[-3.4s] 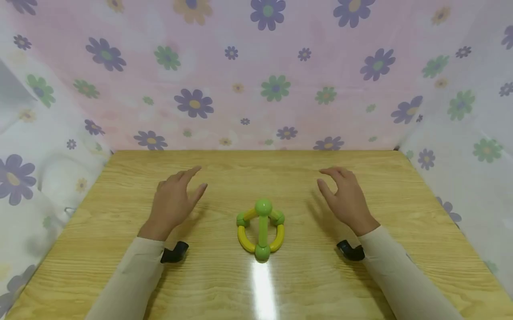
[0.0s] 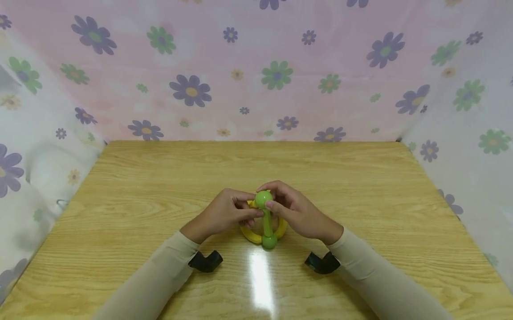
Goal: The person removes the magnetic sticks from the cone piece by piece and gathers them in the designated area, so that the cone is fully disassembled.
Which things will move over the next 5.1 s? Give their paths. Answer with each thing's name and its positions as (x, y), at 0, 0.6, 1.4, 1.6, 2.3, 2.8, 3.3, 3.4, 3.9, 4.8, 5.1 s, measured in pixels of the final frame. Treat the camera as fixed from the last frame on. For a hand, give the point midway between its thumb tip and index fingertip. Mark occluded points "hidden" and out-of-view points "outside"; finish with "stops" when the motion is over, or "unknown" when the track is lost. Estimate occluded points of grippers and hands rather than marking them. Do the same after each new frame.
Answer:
green magnetic ball: (264, 199) (266, 198) (298, 173) (305, 175) stops
light green straight stick: (268, 223) (267, 222) (268, 222) (268, 221) (268, 221) (268, 221) (268, 221) (268, 221) (268, 218) (268, 212) (267, 210)
light green straight stick: hidden hidden (276, 205) (275, 205) (275, 205) (275, 205) (275, 205) (275, 205) (280, 198) (304, 197) (308, 199)
yellow straight stick: (252, 204) (253, 204) (256, 204) (258, 204) (258, 203) (257, 203) (258, 203) (258, 203) (260, 198) (245, 187) (242, 188)
yellow curved stick: (250, 235) (250, 234) (251, 235) (251, 234) (251, 234) (251, 234) (251, 234) (251, 234) (251, 230) (253, 219) (254, 217)
left hand: (270, 210) (271, 210) (272, 207) (272, 208) (272, 207) (272, 206) (273, 207) (273, 207) (269, 204) (245, 193) (239, 195)
right hand: (266, 198) (268, 196) (301, 173) (307, 176) (309, 176) (292, 184) (273, 210) (273, 210) (280, 206) (302, 203) (307, 205)

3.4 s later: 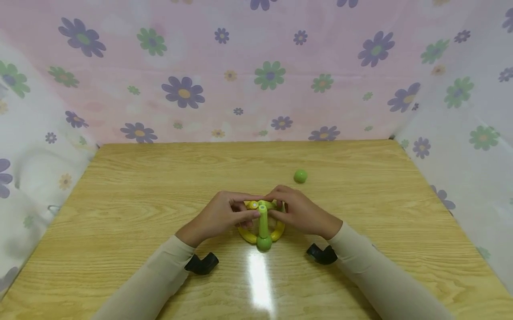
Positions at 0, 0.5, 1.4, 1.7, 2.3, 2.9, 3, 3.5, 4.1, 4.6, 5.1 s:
light green straight stick: (263, 221) (263, 219) (263, 212) (262, 211) (262, 212) (262, 212) (262, 212) (262, 212) (264, 213) (270, 212) (271, 211)
light green straight stick: (270, 205) (275, 198) (300, 196) (305, 197) (304, 205) (306, 206) (318, 212) stops
yellow straight stick: (251, 204) (253, 198) (239, 189) (235, 189) (231, 196) (231, 199) (227, 201) stops
green magnetic ball: (264, 243) (263, 240) (262, 234) stops
yellow curved stick: (246, 235) (246, 232) (247, 220) (248, 218) (250, 224) stops
left hand: (268, 208) (264, 205) (240, 194) (234, 196) (229, 202) (232, 203) (236, 201) (264, 223) (266, 234) stops
right hand: (268, 210) (276, 206) (297, 203) (302, 205) (306, 213) (304, 212) (302, 208) (276, 201) (268, 208) (273, 208) (274, 206)

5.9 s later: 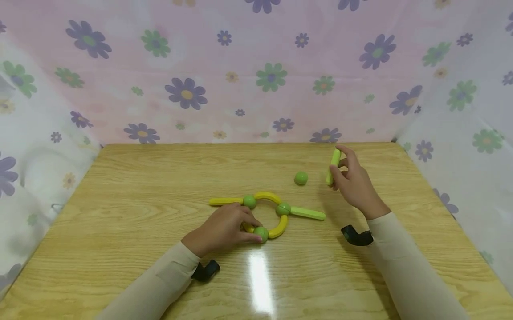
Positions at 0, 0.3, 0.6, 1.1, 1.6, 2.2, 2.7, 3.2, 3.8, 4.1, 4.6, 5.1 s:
light green straight stick: (333, 166) (339, 177) (338, 186) stops
light green straight stick: (308, 213) (308, 213) (308, 213) (308, 213) (308, 213) (305, 213) (301, 215) (299, 214) (302, 204) (325, 178) (349, 183) (349, 189)
left hand: (267, 238) (267, 238) (267, 238) (267, 238) (280, 219) (295, 208) (293, 211) stops
right hand: (339, 153) (341, 165) (339, 176) (337, 172) (310, 192) (301, 217) (301, 218) (301, 217) (302, 206) (325, 179) (351, 175) (351, 180)

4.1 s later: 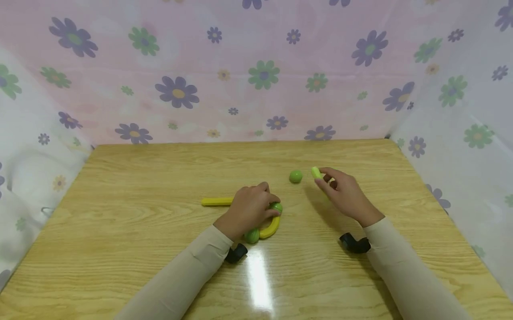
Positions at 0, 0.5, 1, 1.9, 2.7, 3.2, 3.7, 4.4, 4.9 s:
light green straight stick: (318, 176) (343, 181) (343, 186) stops
yellow straight stick: (217, 202) (217, 202) (217, 202) (217, 202) hidden hidden (224, 189) (248, 191) (248, 192)
green magnetic ball: (252, 236) (252, 236) (252, 236) (252, 236) (252, 236) (252, 236) (238, 237) (226, 233) (226, 235)
green magnetic ball: (243, 201) (243, 201) (243, 201) (243, 201) (243, 201) (241, 202) (247, 203) (253, 211) (253, 212)
green magnetic ball: (277, 209) (277, 208) (276, 208) (276, 209) (274, 209) (272, 210) (273, 225) (256, 250) (256, 251)
yellow curved stick: (240, 227) (240, 227) (240, 227) (240, 227) (240, 227) (240, 227) (235, 222) (241, 209) (241, 210)
yellow curved stick: (271, 228) (271, 228) (271, 228) (271, 228) (271, 228) (271, 228) (259, 240) (234, 249) (235, 251)
yellow curved stick: (261, 195) (261, 195) (261, 195) (261, 195) (261, 195) (261, 195) (264, 204) (263, 228) (264, 229)
left hand: (286, 210) (286, 210) (285, 210) (285, 210) (257, 205) (245, 204) (247, 207) (253, 214) (253, 215)
right hand: (319, 177) (345, 173) (345, 177) (343, 177) (293, 187) (273, 200) (271, 209) (271, 230) (256, 195)

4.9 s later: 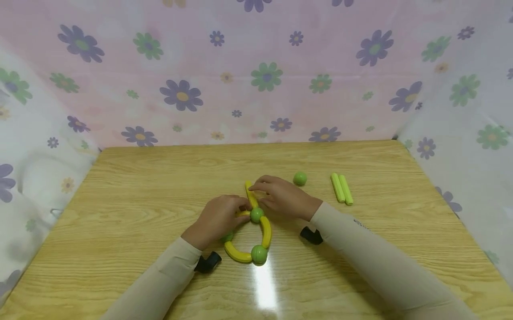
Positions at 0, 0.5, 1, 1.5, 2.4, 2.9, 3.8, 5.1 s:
yellow straight stick: (251, 195) (253, 198) (259, 203) (262, 203) (276, 197) (329, 177) (354, 190) (351, 190)
green magnetic ball: (259, 254) (259, 255) (245, 258) (246, 258) (248, 255) (249, 256) (252, 255) (254, 254)
yellow curved stick: (236, 254) (237, 255) (225, 252) (226, 252) (227, 252) (227, 252) stops
right hand: (260, 198) (258, 199) (261, 205) (265, 207) (281, 206) (330, 171) (355, 181) (279, 210)

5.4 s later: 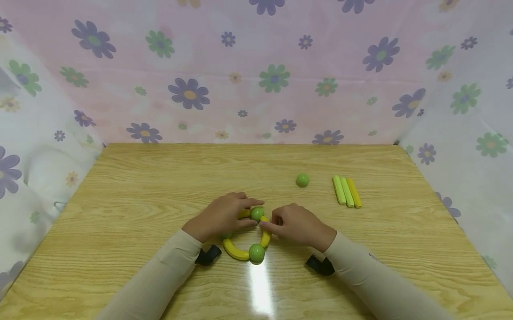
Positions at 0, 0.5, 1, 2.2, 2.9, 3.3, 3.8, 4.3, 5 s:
green magnetic ball: (227, 236) (232, 242) (235, 249) (250, 244) (248, 231) (240, 224) (239, 215) (237, 206) (238, 201)
green magnetic ball: (257, 213) (258, 214) (259, 219) (245, 208) (236, 199) (237, 191) (242, 182) (251, 180) (257, 179)
green magnetic ball: (256, 253) (270, 251) (275, 255) (286, 233) (285, 227) (276, 229) (270, 225) (265, 230) (258, 228)
yellow curved stick: (244, 214) (244, 217) (239, 231) (238, 231) (235, 221) (231, 207) (231, 194) (237, 191) (242, 184)
yellow curved stick: (235, 252) (249, 258) (254, 264) (271, 249) (267, 240) (257, 236) (255, 227) (254, 229) (247, 225)
yellow curved stick: (266, 232) (272, 229) (276, 231) (281, 209) (285, 206) (285, 213) (284, 220) (280, 229) (296, 218)
left hand: (265, 216) (265, 218) (269, 223) (253, 211) (245, 201) (246, 190) (267, 224) (271, 233) (264, 233)
right hand: (272, 230) (278, 229) (278, 233) (285, 214) (286, 205) (287, 219) (285, 225) (281, 234) (298, 224)

